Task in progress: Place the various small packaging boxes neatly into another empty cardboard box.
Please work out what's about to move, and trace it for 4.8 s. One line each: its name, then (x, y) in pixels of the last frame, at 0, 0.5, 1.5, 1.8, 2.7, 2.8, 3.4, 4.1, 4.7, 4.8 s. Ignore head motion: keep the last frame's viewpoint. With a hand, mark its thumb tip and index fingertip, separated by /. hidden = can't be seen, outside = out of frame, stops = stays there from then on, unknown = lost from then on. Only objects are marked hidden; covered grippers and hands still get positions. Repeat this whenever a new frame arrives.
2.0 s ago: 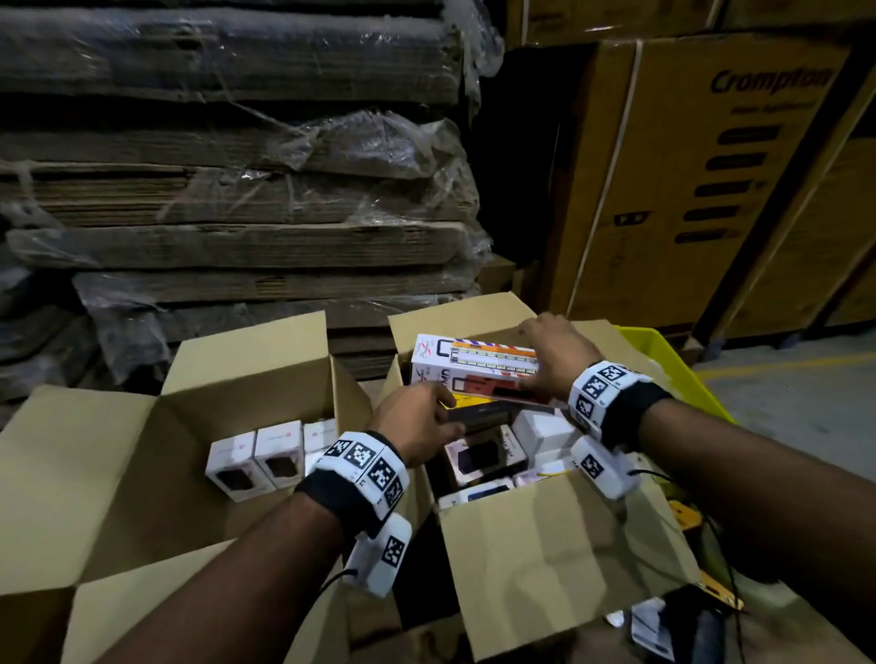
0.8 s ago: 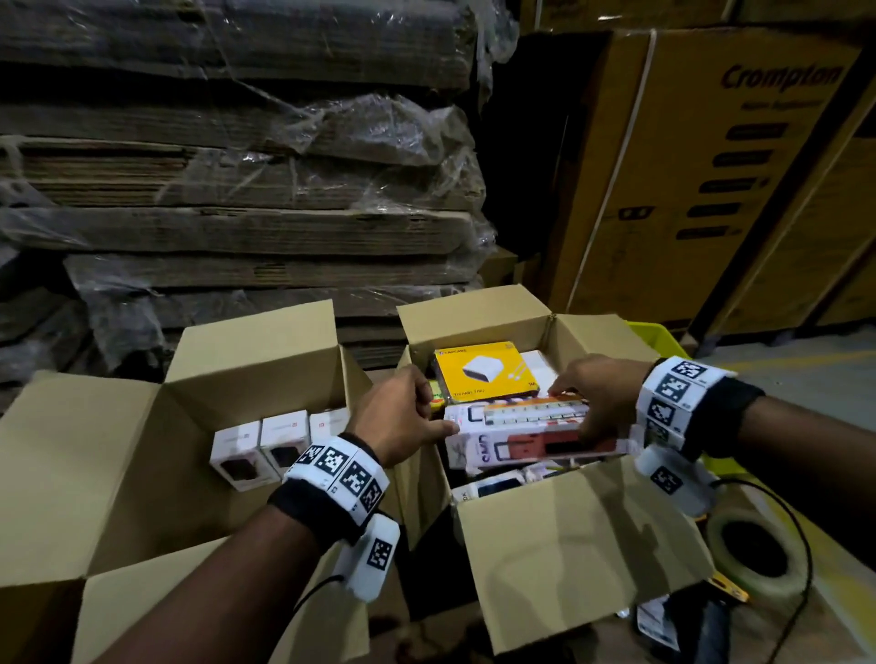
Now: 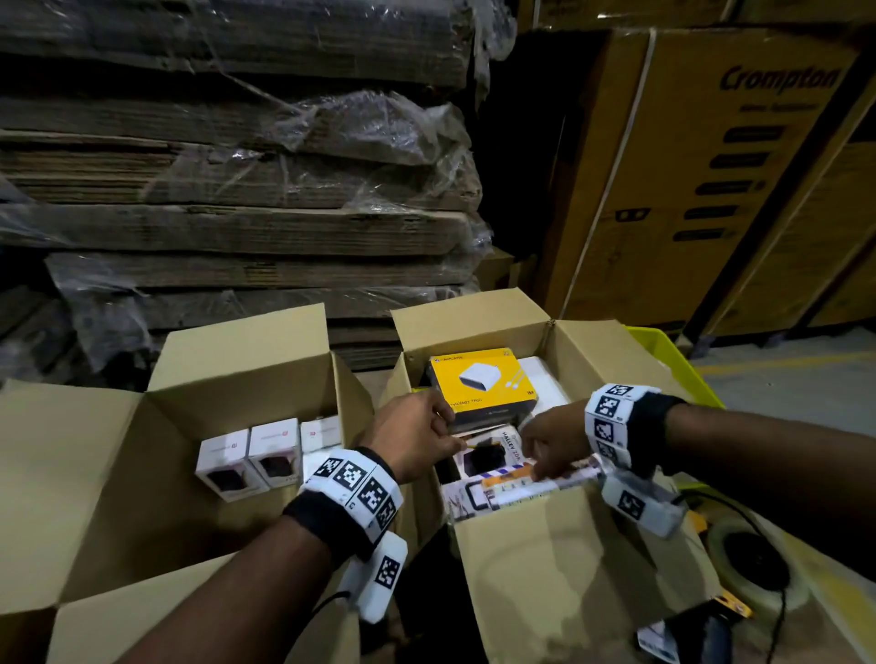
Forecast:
long printed TUBE product box: (520, 489) (510, 490) (497, 599) outside outside (472, 656) stops
plain white long box: (542, 385) (542, 385) (542, 385) (542, 385) (542, 385) (542, 385) (544, 407) (536, 395) (553, 407) (563, 405)
left hand: (467, 443)/(452, 422) (464, 453)/(451, 428) (393, 469)/(384, 446) (398, 498)/(387, 476) (453, 477)/(446, 457) (468, 478)/(462, 457) (523, 450)/(507, 427) (523, 463)/(502, 424) (516, 452)/(499, 401) (518, 450)/(499, 401)
right hand: (535, 478)/(533, 460) (533, 498)/(496, 461) outside/(491, 589) outside outside outside (545, 425)/(570, 406) (520, 425)/(562, 395) (546, 403)/(579, 385) (561, 400)/(599, 384)

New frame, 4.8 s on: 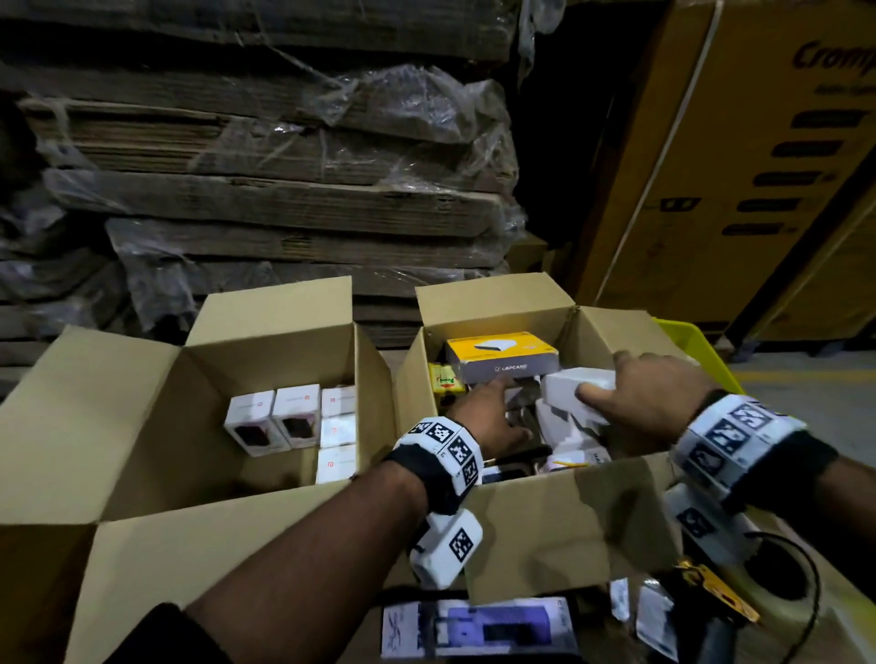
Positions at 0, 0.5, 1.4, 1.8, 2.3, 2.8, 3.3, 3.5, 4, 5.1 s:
yellow and grey Lapcare box: (501, 356) (499, 429) (499, 429) (499, 429) (499, 429) (499, 429) (499, 429) (499, 429) (503, 455) (515, 485)
plain white long box: (579, 392) (521, 362) (226, 391) (223, 458) (247, 484) (270, 508) stops
small white 65W charger box: hidden hidden hidden hidden hidden hidden (500, 370) (500, 370) (500, 370) (510, 354)
left hand: (527, 431)/(514, 382) (454, 342)/(473, 359) (185, 383)/(190, 397) (167, 419)/(160, 404) (160, 418)/(150, 398) (188, 419)/(179, 398) (390, 356)/(384, 344) (484, 387)/(476, 363) (515, 446)/(514, 407) (524, 415)/(512, 380)
right hand: (573, 384)/(616, 372) (545, 375)/(557, 358) (273, 422)/(274, 364) (263, 471)/(256, 418) unknown

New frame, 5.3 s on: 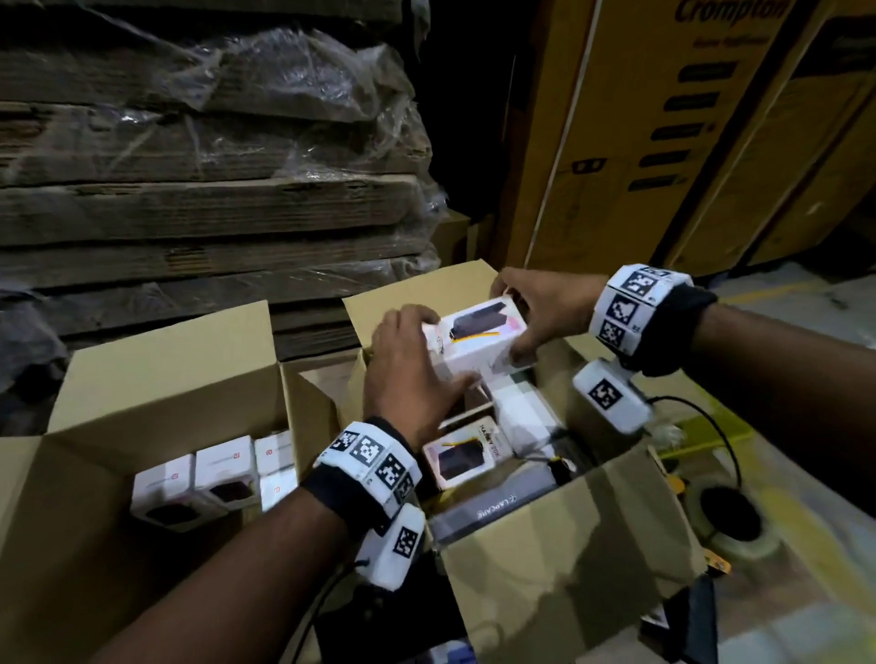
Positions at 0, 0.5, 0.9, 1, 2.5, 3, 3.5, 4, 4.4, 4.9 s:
small white 65W charger box: (478, 337) (446, 377) (443, 383) (444, 383) (450, 376) (449, 377) (447, 374) (421, 356) (307, 361) (91, 412)
small white 65W charger box: (465, 455) (465, 455) (465, 455) (465, 455) (471, 469) (456, 466) (452, 470) (477, 437) (446, 361) (226, 367)
left hand: (476, 377)/(437, 320) (456, 416)/(410, 361) (450, 406)/(398, 358) (449, 401)/(395, 355) (453, 392)/(394, 354) (450, 391)/(391, 354) (448, 388)/(388, 353) (416, 368)/(378, 347) (311, 383)/(277, 351) (130, 430)/(77, 397)
right hand: (511, 358)/(495, 302) (492, 431)/(475, 400) unknown

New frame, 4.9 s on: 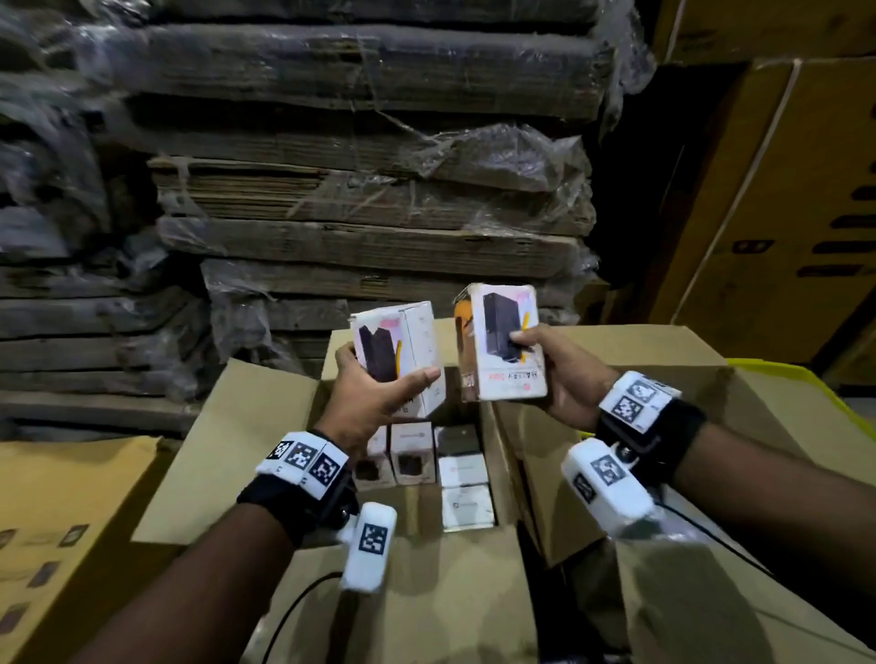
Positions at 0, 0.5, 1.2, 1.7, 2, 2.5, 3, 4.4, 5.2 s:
small white 65W charger box: (397, 359) (371, 390) (372, 412) (366, 411) (359, 412) (358, 410) hidden (365, 412) (365, 412)
small white 65W charger box: (500, 342) (425, 379) (411, 409) (406, 409) (407, 409) (404, 408) hidden (415, 409) (415, 409)
small white 65W charger box: (630, 450) (630, 450) (630, 450) (630, 450) (630, 450) (630, 450) (630, 450) (624, 443) (663, 389)
left hand: (432, 372)/(385, 349) (374, 411)/(348, 369) (375, 429)/(349, 387) (372, 423)/(344, 385) (370, 424)/(356, 427) (371, 424)/(358, 433) (494, 395)/(473, 393) (650, 466)/(621, 423) (662, 437)/(633, 366)
right hand: (509, 346)/(488, 341) (433, 404)/(441, 358) (413, 428)/(431, 400) (412, 421)/(416, 416) (408, 425)/(419, 428) (423, 425)/(429, 424) (556, 364)/(550, 360) (653, 449)/(640, 430) (683, 406)/(664, 360)

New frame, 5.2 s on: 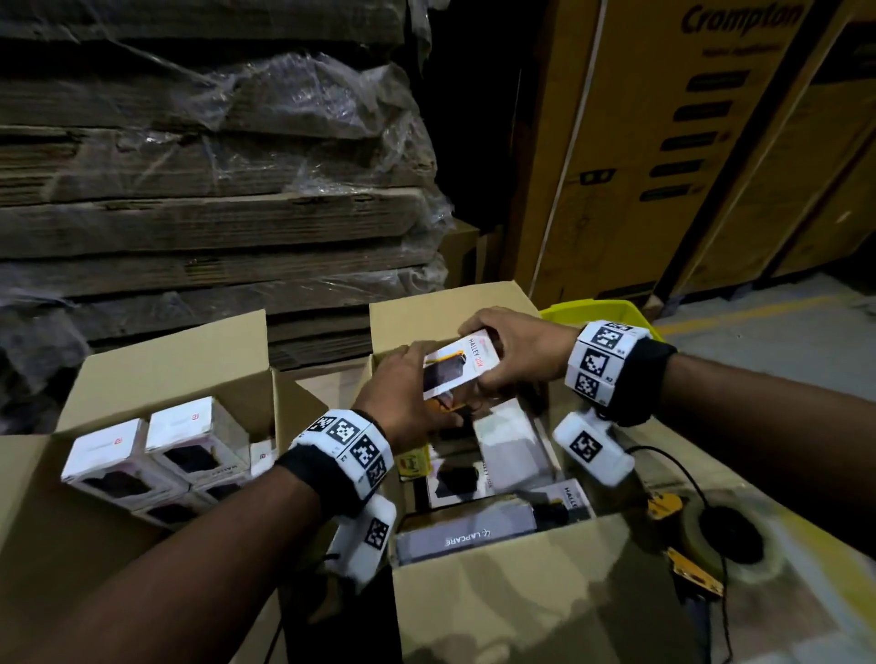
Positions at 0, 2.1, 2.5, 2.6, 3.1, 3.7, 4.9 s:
yellow and grey Lapcare box: (465, 531) (465, 531) (465, 531) (465, 531) (472, 504) (455, 502) (455, 502)
small white 65W charger box: (460, 368) (444, 386) (444, 387) (444, 386) (444, 383) (406, 374) (164, 495)
small white 65W charger box: (458, 479) hidden hidden hidden (547, 495) (526, 354) (221, 370)
left hand: (461, 422)/(435, 345) (451, 408)/(398, 355) (453, 411)/(398, 362) (453, 409)/(399, 362) (452, 402)/(416, 377) (414, 384)/(351, 334) (166, 521)/(139, 453)
right hand: (479, 384)/(465, 332) (531, 510)/(514, 498) unknown

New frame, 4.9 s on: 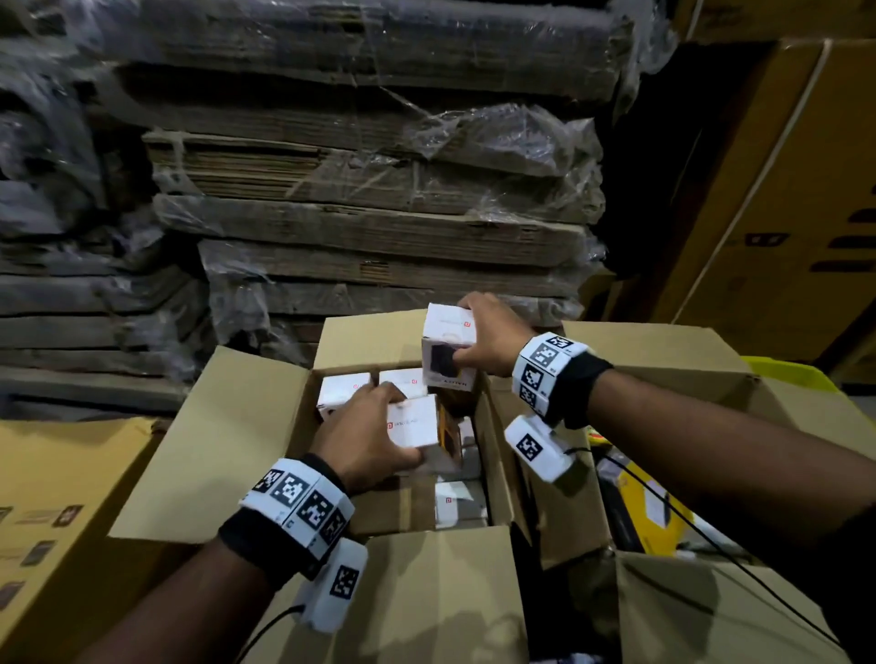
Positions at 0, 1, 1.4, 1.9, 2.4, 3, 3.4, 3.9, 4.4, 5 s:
small white 65W charger box: (423, 431) (446, 441) (447, 432) (456, 425) (454, 425) (463, 425) stops
small white 65W charger box: (450, 346) (446, 381) (452, 382) stops
plain white long box: (713, 451) (713, 451) (713, 451) (713, 451) (713, 451) (713, 451) (713, 451) (749, 445) (766, 421) (750, 376)
left hand: (425, 452)/(403, 394) (449, 461)/(429, 404) (444, 450)/(425, 398) (455, 436)/(425, 387) (439, 447)/(425, 428) (511, 433)/(480, 405) (654, 493)/(618, 458) (690, 450)/(672, 422) (670, 433)/(635, 390) (674, 409)/(637, 363)
right hand: (453, 359)/(460, 312) (456, 391)/(453, 352) (461, 396)/(459, 356) (466, 424)/(461, 398) (463, 426)/(458, 403) (650, 384)/(653, 367) (707, 449)/(716, 450) (681, 444)/(697, 447) (683, 442)/(697, 427) (714, 420)/(703, 398)

